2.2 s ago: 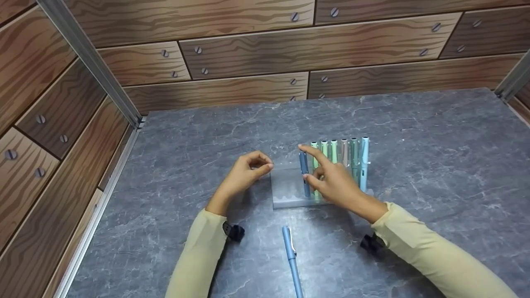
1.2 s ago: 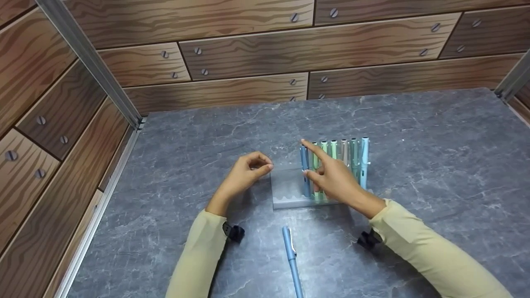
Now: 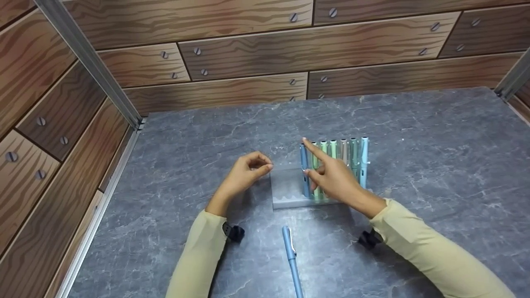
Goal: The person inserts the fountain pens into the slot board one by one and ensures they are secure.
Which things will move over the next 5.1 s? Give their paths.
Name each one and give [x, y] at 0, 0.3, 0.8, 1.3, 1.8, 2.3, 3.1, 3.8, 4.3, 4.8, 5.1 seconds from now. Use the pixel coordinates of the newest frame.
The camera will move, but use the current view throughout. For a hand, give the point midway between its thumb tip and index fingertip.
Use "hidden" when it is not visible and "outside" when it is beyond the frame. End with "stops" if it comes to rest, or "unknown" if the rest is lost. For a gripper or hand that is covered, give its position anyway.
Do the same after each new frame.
right hand: [310, 158] [307, 167] [300, 179] [296, 198] [294, 222] [295, 235] [296, 242] [292, 240] [293, 240] [292, 241] [294, 245]

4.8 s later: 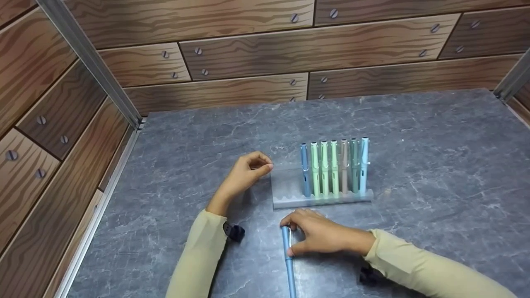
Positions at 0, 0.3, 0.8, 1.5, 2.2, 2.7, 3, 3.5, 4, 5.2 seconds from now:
blue fountain pen: [289, 263] [289, 263] [289, 264] [290, 259] [292, 247] [295, 246] [295, 244] [296, 235] [301, 222] [301, 186]
right hand: [292, 241] [295, 245] [294, 244] [296, 237] [297, 224] [299, 223] [301, 222] [302, 213] [306, 201] [308, 171]

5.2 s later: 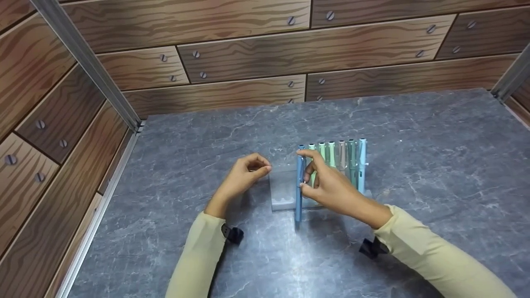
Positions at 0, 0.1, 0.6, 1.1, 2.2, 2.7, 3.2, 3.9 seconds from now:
blue fountain pen: [299, 188] [299, 186] [298, 180] [297, 174] stops
right hand: [306, 173] [306, 171] [305, 164] [304, 162] [301, 166] [301, 167] [300, 165] [299, 163]

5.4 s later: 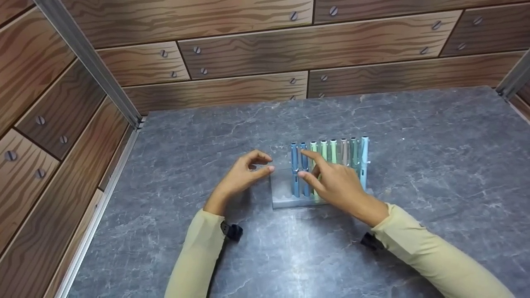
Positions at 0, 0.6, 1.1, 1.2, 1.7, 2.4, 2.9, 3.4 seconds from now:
left hand: [280, 168] [279, 166] [274, 162] [272, 160] [264, 152] [260, 154] [255, 155] [256, 154]
right hand: [306, 166] [317, 165] [332, 163] [336, 162] [367, 150] [386, 146] [390, 149] [391, 149]

